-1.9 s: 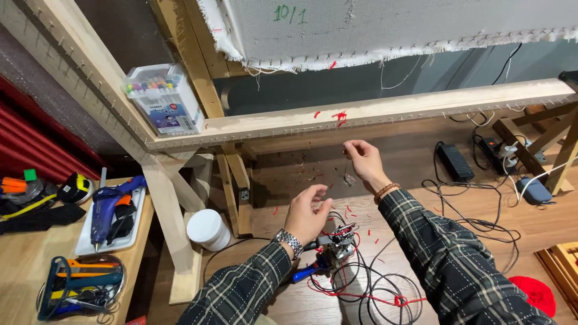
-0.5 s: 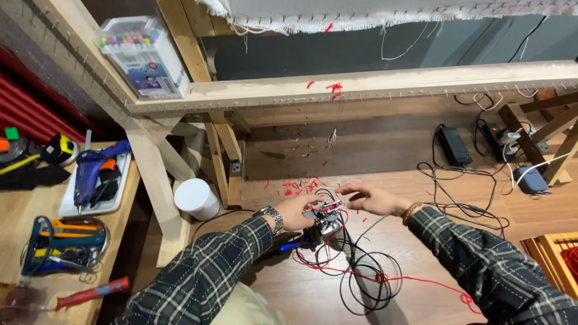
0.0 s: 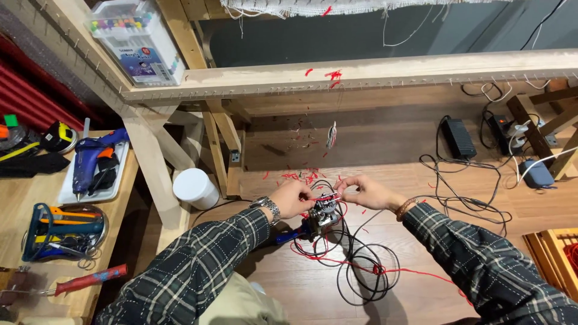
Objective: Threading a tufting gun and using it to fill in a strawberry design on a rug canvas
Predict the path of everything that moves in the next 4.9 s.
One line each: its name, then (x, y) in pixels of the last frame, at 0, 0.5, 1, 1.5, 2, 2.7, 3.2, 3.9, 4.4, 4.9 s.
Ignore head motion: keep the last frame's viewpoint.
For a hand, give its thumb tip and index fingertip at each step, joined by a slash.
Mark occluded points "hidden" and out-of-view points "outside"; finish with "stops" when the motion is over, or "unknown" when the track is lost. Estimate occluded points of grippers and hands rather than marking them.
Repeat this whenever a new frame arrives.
red yarn strand: (327, 196) (324, 197) (329, 197) (361, 192) (353, 191) (342, 177) (327, 200) (336, 197) (322, 199) (326, 200)
left hand: (313, 205)/(315, 203) (312, 203)/(314, 200) (316, 200)/(318, 199) (312, 205)/(312, 205) (311, 205)/(310, 207) (311, 203)/(310, 208) (313, 201)/(312, 207) (312, 200)/(312, 207) (312, 199)/(310, 205) (308, 193)/(307, 200)
right hand: (338, 198)/(335, 195) (344, 203)/(337, 182) (343, 197)/(341, 199) (402, 190)/(405, 192) (365, 174)/(360, 175) (357, 159)/(348, 160) (354, 197)/(352, 189) (350, 192)/(346, 194) (343, 189)/(337, 163) (327, 212)/(326, 204)

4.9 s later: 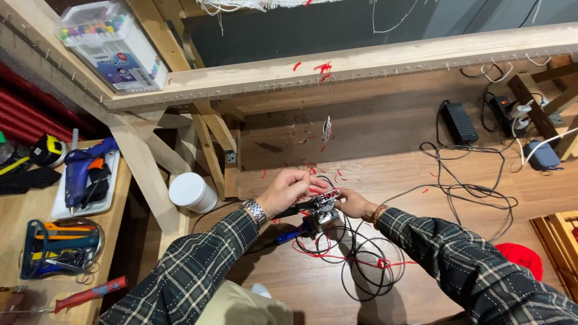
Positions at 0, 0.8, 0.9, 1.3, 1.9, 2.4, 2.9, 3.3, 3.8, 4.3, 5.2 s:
blue and silver tufting gun: (321, 214) (323, 216) (324, 217) (323, 214) (325, 212) (325, 212) (325, 212) (324, 211) (342, 213) (493, 111) (576, 142)
red yarn strand: (327, 193) (393, 198) (404, 195) (367, 214) (350, 199) (352, 195) (357, 191) (359, 193) (366, 187) (300, 101) (293, 101)
black power cord: (371, 265) (371, 265) (371, 265) (371, 265) (371, 265) (371, 265) (371, 265) (371, 265) (394, 269) outside hidden
left hand: (309, 188)/(307, 195) (308, 186)/(301, 195) (310, 181)/(318, 195) (308, 188)/(307, 192) (304, 200)/(307, 201) (301, 215)/(298, 214) (297, 241)/(298, 234) (307, 233)/(304, 230) (303, 233)/(305, 224) (342, 155)/(338, 157) (329, 139)/(323, 141)
right hand: (330, 204)/(329, 197) (454, 187)/(452, 191) (476, 191)/(474, 195) (369, 194)/(365, 181) (359, 212)/(356, 214) (369, 205)/(367, 208) (380, 191)/(379, 190) (380, 195)/(380, 194) (385, 210)/(381, 211) outside/(472, 158) (522, 167)/(504, 187)

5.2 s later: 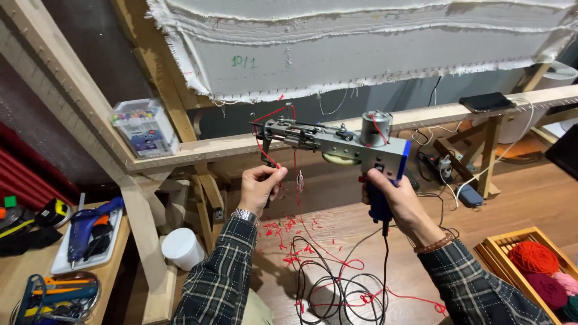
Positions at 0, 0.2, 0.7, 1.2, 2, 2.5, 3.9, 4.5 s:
blue and silver tufting gun: (348, 148) (349, 148) (368, 144) (352, 154) (345, 161) (351, 156) (349, 158) (346, 157)
red yarn strand: (264, 152) (265, 151) (266, 144) (303, 190) (295, 205) stops
black power cord: (343, 293) (339, 290) (339, 291) (332, 292) (330, 295) (331, 291) (330, 290) (326, 286)
left hand: (285, 171)/(282, 173) (289, 170)/(284, 172) (271, 159)/(267, 164) (293, 191)/(276, 164) (299, 183)/(295, 176) (304, 203)/(301, 196) (305, 174)/(301, 187) (301, 181)/(300, 185)
right hand: (366, 171)/(368, 183) (378, 168)/(376, 183) (393, 167)/(397, 176) (379, 185)/(383, 188) (370, 189)/(373, 194) (379, 186)/(380, 184) (375, 187)/(379, 186) (374, 187)/(379, 187)

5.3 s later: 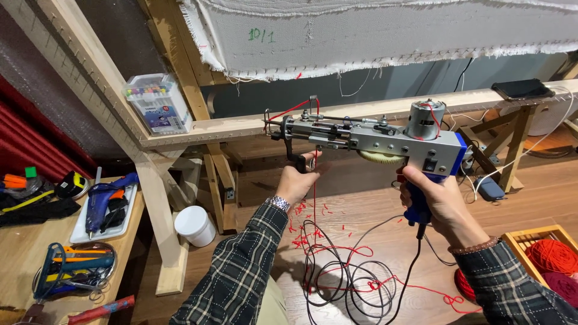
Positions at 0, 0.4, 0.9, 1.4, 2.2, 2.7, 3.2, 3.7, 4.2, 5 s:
blue and silver tufting gun: (379, 142) (377, 142) (366, 146) (366, 146) (363, 148) (362, 147) (365, 150) (366, 147) (373, 129) (409, 13)
red yarn strand: (315, 194) (311, 194) (310, 196) (309, 198) (308, 197) (309, 194) (312, 191) (315, 187) (318, 178) (336, 66)
black power cord: (350, 282) (350, 281) (351, 282) (353, 283) (350, 282) (350, 279) (350, 280) (355, 273) (352, 265) (449, 112)
left hand: (329, 166)/(320, 155) (329, 162)/(318, 153) (318, 155)/(310, 154) (325, 157)/(315, 154) (316, 156)/(308, 153) (316, 157)/(307, 154) (321, 159)/(313, 156) (312, 175)/(313, 169) (325, 153)/(320, 145) (344, 38)/(338, 39)
right hand: (404, 175)/(408, 172) (403, 175)/(406, 171) (389, 181)/(391, 179) (388, 182)/(389, 181) (379, 189)/(384, 194) (376, 186)/(382, 192) (379, 191)/(383, 194) (382, 182)/(386, 191) (400, 157)/(404, 161) (452, 30)/(446, 47)

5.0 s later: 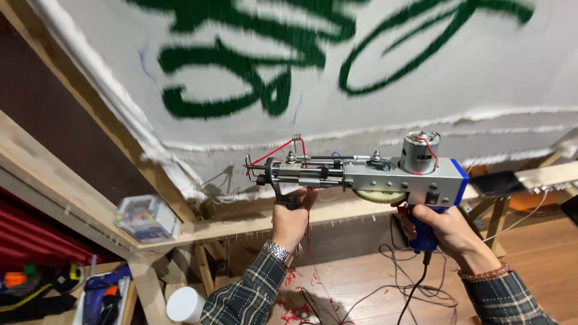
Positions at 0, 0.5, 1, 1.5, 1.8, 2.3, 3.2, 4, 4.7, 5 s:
blue and silver tufting gun: (375, 179) outside hidden hidden hidden hidden hidden hidden hidden hidden
red yarn strand: (308, 221) (395, 107) outside outside hidden hidden outside outside hidden hidden
black power cord: (411, 293) outside hidden hidden hidden hidden hidden hidden hidden hidden
left hand: (315, 194)/(310, 192) (387, 32)/(377, 36) unknown
right hand: (413, 209)/(411, 210) outside unknown

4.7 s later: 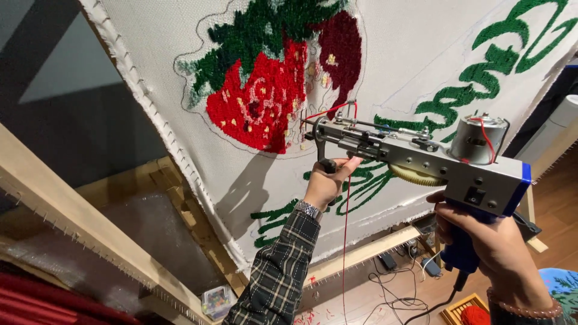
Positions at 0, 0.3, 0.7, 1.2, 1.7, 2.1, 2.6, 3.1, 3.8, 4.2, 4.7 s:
blue and silver tufting gun: (417, 159) (427, 136) (423, 128) (409, 123) (384, 115) (380, 114) (380, 107) (384, 103) (388, 97) (387, 94) (394, 90)
red yarn strand: (347, 212) (353, 201) (350, 196) (347, 191) (337, 179) (334, 169) (335, 162) (337, 158) (332, 151) (338, 149) (344, 148)
black power cord: (433, 308) (438, 300) (435, 294) (424, 286) (405, 265) (402, 251) (400, 247) (398, 244) hidden hidden hidden
left hand: (358, 160)/(359, 170) (364, 145)/(368, 144) (363, 139)/(366, 141) (357, 133)/(359, 135) (346, 122)/(344, 124) (345, 120)/(342, 121) (346, 114)/(341, 118) (345, 110)/(337, 114) (345, 104)/(340, 104) (342, 106)/(343, 102) (342, 104)/(348, 99)
right hand: (440, 207)/(432, 201) (450, 189)/(442, 185) (446, 180)/(437, 178) (430, 172)/(425, 170) (394, 160)/(400, 164) (387, 157)/(396, 166) (394, 151)/(390, 153) (396, 149)/(390, 146) (397, 147)/(391, 145) (393, 142)/(394, 146) (402, 138)/(393, 137)

